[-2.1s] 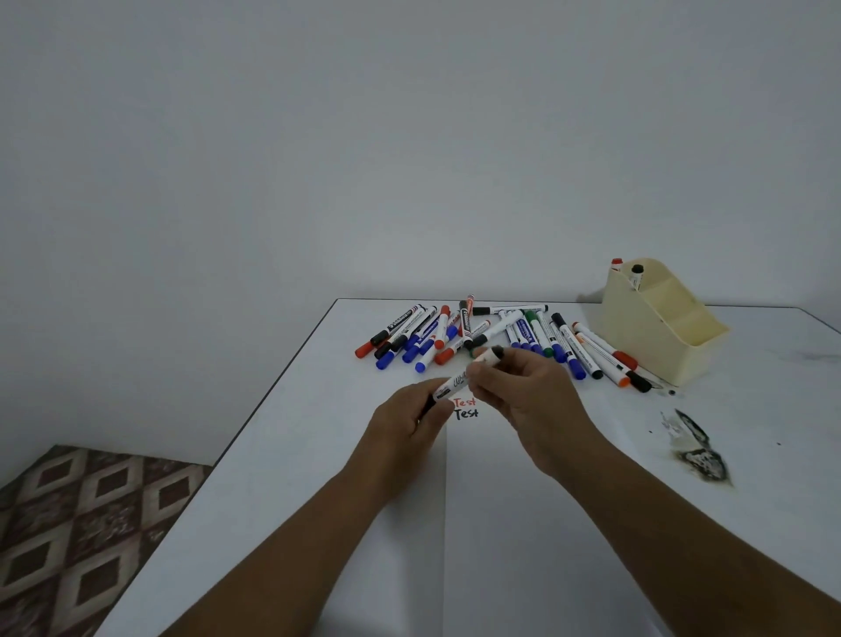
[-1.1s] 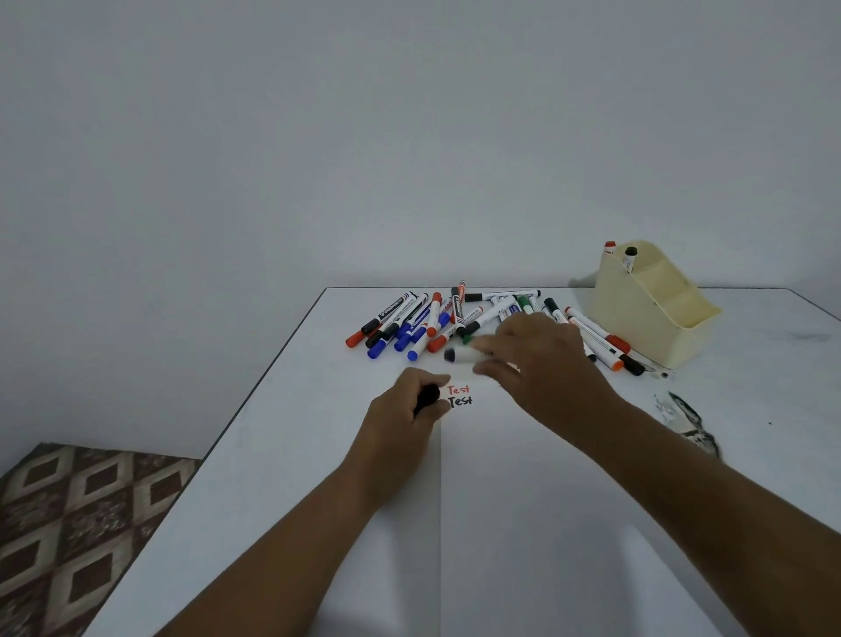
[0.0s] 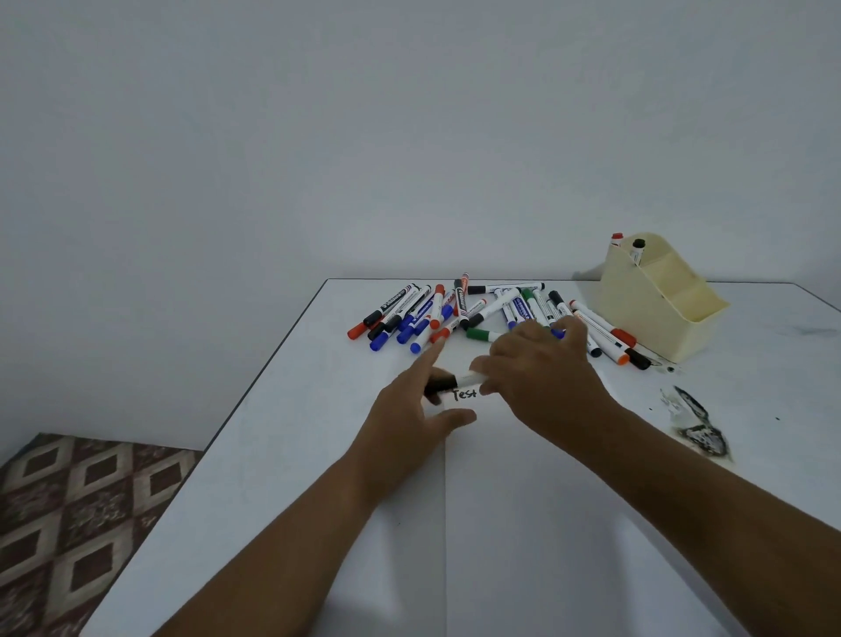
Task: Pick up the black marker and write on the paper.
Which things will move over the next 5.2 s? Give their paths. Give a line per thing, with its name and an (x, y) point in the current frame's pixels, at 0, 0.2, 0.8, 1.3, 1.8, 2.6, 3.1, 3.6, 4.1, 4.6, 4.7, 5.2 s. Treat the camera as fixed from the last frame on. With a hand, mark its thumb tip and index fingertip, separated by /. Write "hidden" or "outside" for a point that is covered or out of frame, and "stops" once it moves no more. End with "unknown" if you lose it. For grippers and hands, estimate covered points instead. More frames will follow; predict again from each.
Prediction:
black-capped white marker: (470, 380) (503, 313) (501, 351) (498, 353) (495, 355) (498, 353) (501, 352) (499, 327) (485, 379) (485, 382) (499, 364) (495, 352)
left hand: (477, 409)/(444, 336) (465, 416)/(415, 332) (463, 444)/(447, 380) (464, 444)/(446, 379) (463, 444)/(447, 379) (463, 443)/(447, 379) (464, 443)/(446, 379) (465, 445)/(447, 379) (460, 404)/(445, 343) (463, 398)/(430, 339) (433, 389)/(416, 335) (438, 396)/(440, 373)
right hand: (490, 387)/(487, 370) (485, 337)/(504, 319) (460, 379)/(480, 364) (454, 379)/(477, 367) (458, 382)/(478, 369) (464, 380)/(486, 372) (467, 377)/(488, 370) (483, 346)/(487, 345) (506, 393)/(509, 376) (498, 397)/(502, 379) (503, 377)/(506, 359) (487, 365)/(492, 344)

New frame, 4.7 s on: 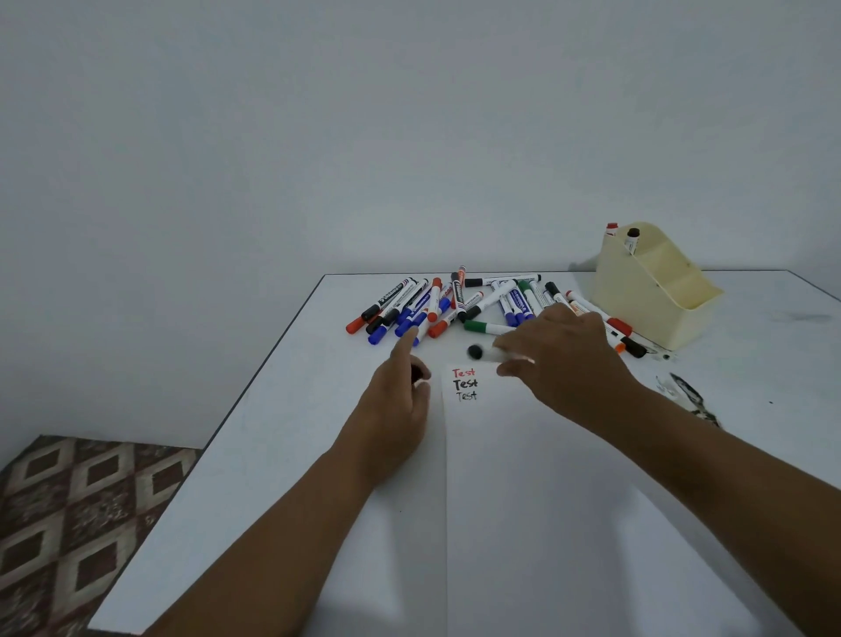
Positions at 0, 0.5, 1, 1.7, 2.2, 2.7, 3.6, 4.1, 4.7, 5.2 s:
black-capped white marker: (497, 353) (493, 341) (477, 367) (468, 368) (497, 343) (661, 191) (648, 226) (642, 243) stops
left hand: (432, 380)/(414, 327) (438, 387)/(439, 364) (431, 377)/(439, 367) (430, 379)/(433, 376) (475, 412)/(437, 343) (474, 414)/(447, 358) (475, 413)/(449, 358) (449, 365)/(435, 344) (367, 309)/(369, 320) (352, 302)/(351, 302)
right hand: (501, 367)/(504, 348) (484, 354)/(489, 333) (469, 379)/(478, 359) (458, 372)/(471, 366) (508, 340)/(512, 336) (680, 178)/(677, 175) (579, 271)/(570, 245) (487, 409)/(486, 359) (488, 401)/(485, 362) (497, 392)/(491, 364)

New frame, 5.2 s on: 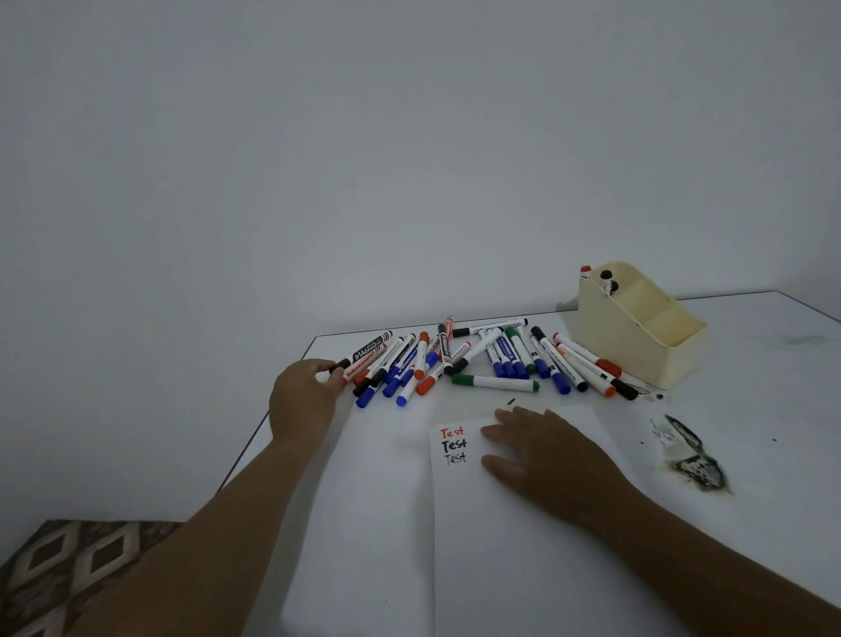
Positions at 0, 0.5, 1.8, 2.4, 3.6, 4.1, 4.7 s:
black marker with black label: (361, 355) (455, 371) (481, 380) (503, 375) (464, 449) (461, 433) (513, 409)
left hand: (335, 368)/(335, 367) (411, 396)/(411, 387) (460, 402)/(453, 380) (427, 430)/(425, 408) (434, 455)/(433, 438) (456, 496)/(420, 405) (445, 528)/(433, 444)
right hand: (484, 453)/(479, 421) (486, 450)/(486, 425) (472, 367)/(472, 371) (483, 389)/(497, 388) (478, 471)/(483, 453) (464, 435)/(476, 418) (459, 434)/(469, 425)

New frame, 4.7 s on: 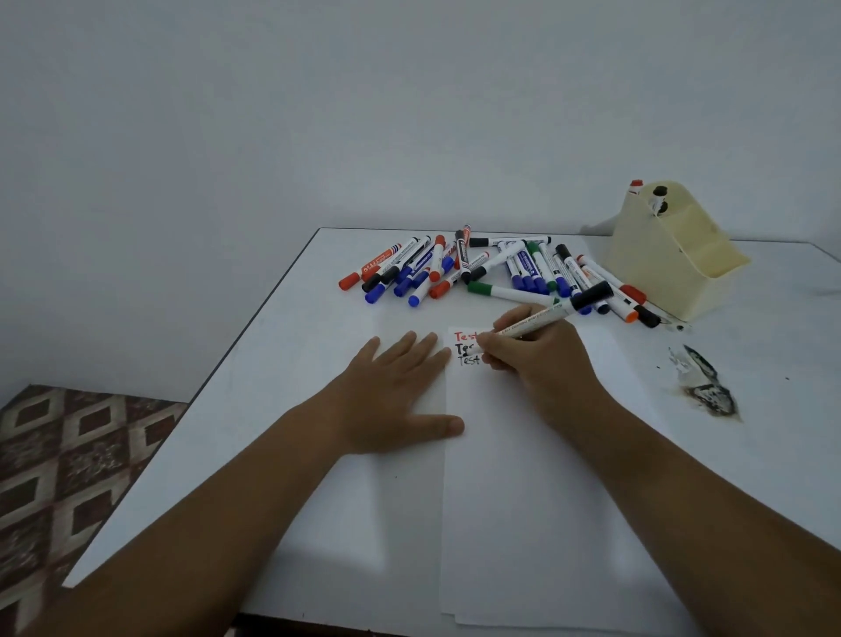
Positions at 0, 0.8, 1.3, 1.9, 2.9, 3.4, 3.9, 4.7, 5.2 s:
black marker with black label: (541, 318) (532, 323) (532, 323) (537, 320) (557, 314) (537, 264) (491, 323) (501, 283) (500, 322)
left hand: (458, 421)/(449, 345) (457, 421)/(449, 347) (457, 420)/(450, 345) (458, 422)/(450, 346) (458, 422)/(450, 346) (461, 424)/(449, 346) (449, 373)/(419, 287) (412, 348)/(405, 287) (424, 366)/(423, 308)
right hand: (480, 336)/(492, 329) (482, 339)/(490, 343) (479, 343)/(491, 347) (486, 346)/(496, 348) (497, 324)/(512, 316) (519, 286)/(518, 276) (523, 335)/(514, 321) (500, 303)/(501, 295) (466, 335)/(471, 324)

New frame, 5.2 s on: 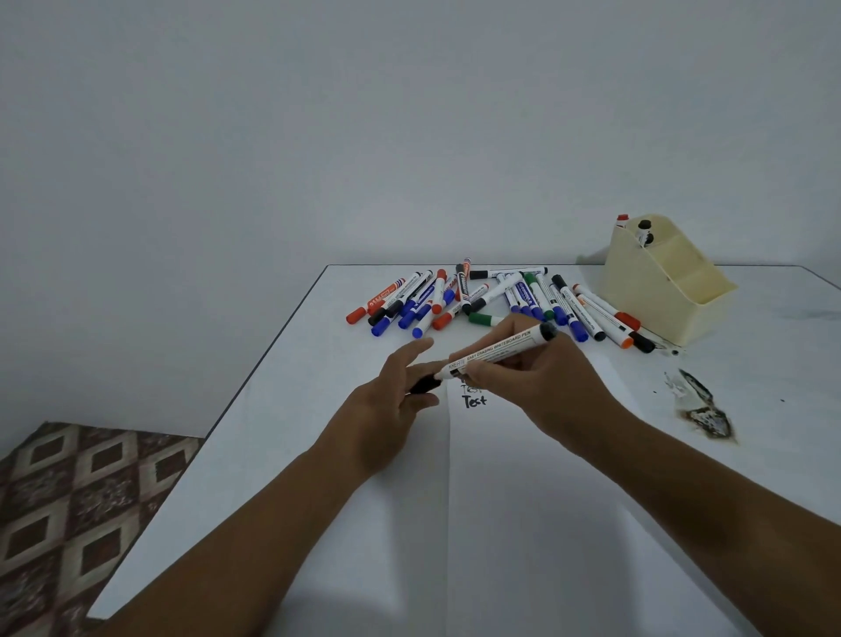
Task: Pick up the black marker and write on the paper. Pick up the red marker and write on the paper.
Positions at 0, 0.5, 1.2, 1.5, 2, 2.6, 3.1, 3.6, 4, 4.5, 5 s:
black marker with black label: (497, 352) (468, 374) (488, 345) (590, 239) (695, 163) (645, 228) stops
red marker with red label: (377, 299) (377, 299) (377, 299) (377, 299) (377, 299) (377, 299) (377, 299) (380, 297) (348, 288) (473, 326) (511, 339)
left hand: (427, 395)/(425, 339) (419, 383)/(430, 375) (454, 398)/(431, 348) (468, 426)/(454, 359) (468, 426)/(469, 373) (469, 423)/(470, 372) (467, 398)/(454, 360) (359, 306)/(354, 304) (328, 307)/(327, 310) (428, 355)/(433, 338) (480, 366)/(476, 353)
right hand: (465, 365)/(469, 355) (448, 382)/(441, 364) (473, 358)/(471, 342) (578, 249)/(612, 196) (719, 161)/(722, 115) (656, 216)/(653, 186) (488, 410)/(491, 350) (486, 412)/(488, 355) (490, 412)/(489, 355) (472, 386)/(487, 328) (499, 333)/(501, 340)

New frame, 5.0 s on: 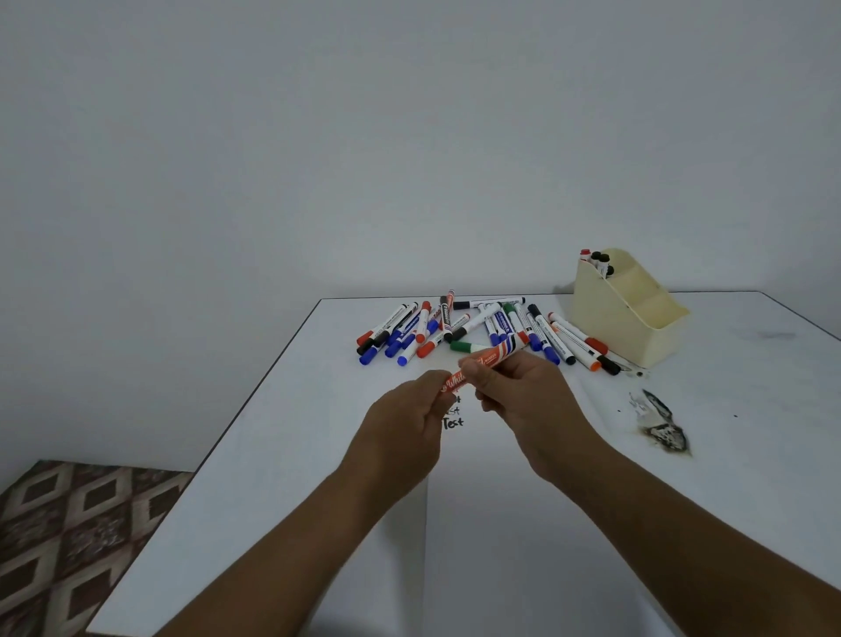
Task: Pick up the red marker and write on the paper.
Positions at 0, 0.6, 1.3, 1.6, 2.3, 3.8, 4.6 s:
red marker with red label: (478, 364) (464, 396) (453, 420) (450, 425) (509, 383) stops
left hand: (450, 389)/(449, 377) (408, 422)/(420, 389) (415, 429)/(430, 409) (418, 435)/(432, 417) (441, 482)/(435, 408) stops
right hand: (465, 359)/(467, 365) (462, 411)/(473, 395) (472, 445)/(468, 417) (449, 430)/(445, 408) (457, 400)/(468, 391) (466, 402)/(479, 406) (471, 401)/(484, 404)

